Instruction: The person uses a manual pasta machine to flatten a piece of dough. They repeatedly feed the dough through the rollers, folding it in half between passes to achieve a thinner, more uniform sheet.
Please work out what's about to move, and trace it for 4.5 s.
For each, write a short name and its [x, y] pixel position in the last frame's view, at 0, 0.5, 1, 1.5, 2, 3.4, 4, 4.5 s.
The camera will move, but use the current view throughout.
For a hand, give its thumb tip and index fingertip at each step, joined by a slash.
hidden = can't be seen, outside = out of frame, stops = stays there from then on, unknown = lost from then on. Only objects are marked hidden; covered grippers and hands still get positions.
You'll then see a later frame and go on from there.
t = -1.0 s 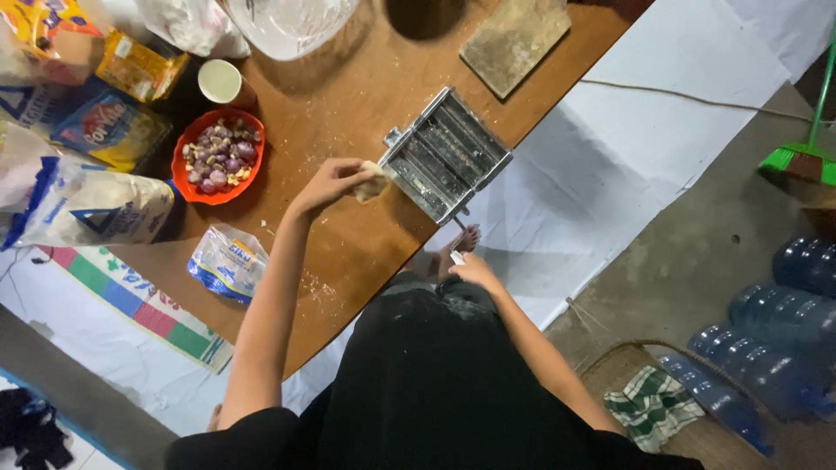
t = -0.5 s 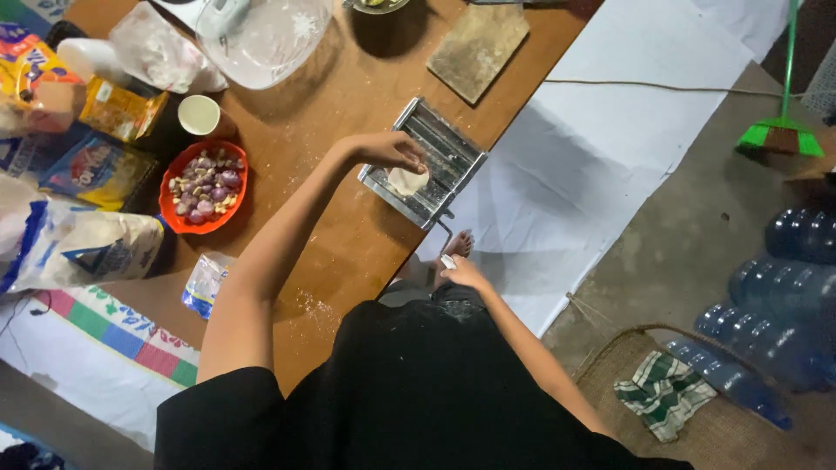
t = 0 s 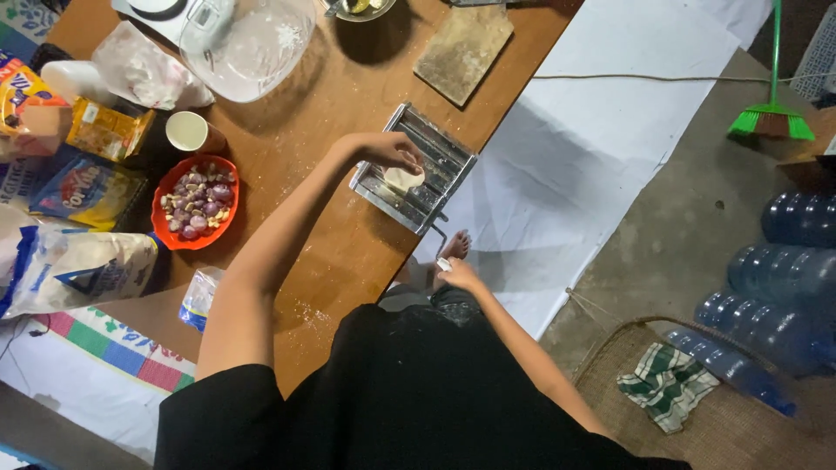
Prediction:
metal pasta machine crank with white grip: [440, 257] [438, 265] [437, 280] [446, 281] [458, 273] [477, 218] [440, 265] [434, 289]
left hand: [427, 175]/[426, 172] [426, 177]/[424, 172] [431, 173]/[431, 167] [429, 149]/[439, 142] [349, 194]/[363, 201] [381, 198]/[390, 189] [395, 200]/[398, 188] [389, 204]/[390, 198]
right hand: [434, 278]/[444, 268] [429, 285]/[438, 277] [431, 300]/[440, 292] [444, 300]/[455, 298] [458, 288]/[463, 278] [475, 223]/[481, 216] [428, 278]/[437, 278] [428, 305]/[440, 295]

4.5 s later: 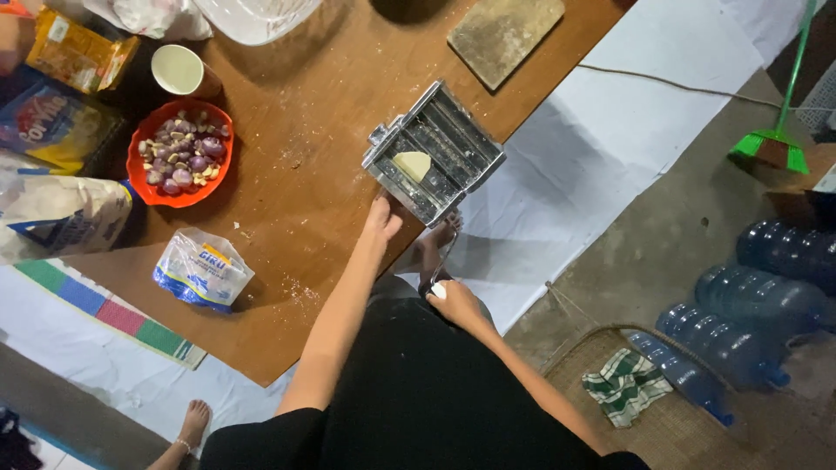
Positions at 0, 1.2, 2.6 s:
pale flattened piece of dough: [413, 164] [407, 179] [377, 191]
metal pasta machine crank with white grip: [434, 281] [490, 212] [454, 280]
left hand: [398, 184]/[400, 177] [384, 197]/[382, 187] [368, 186]/[369, 184]
right hand: [427, 297]/[438, 287] [490, 217]/[490, 211] [440, 294]/[450, 294]

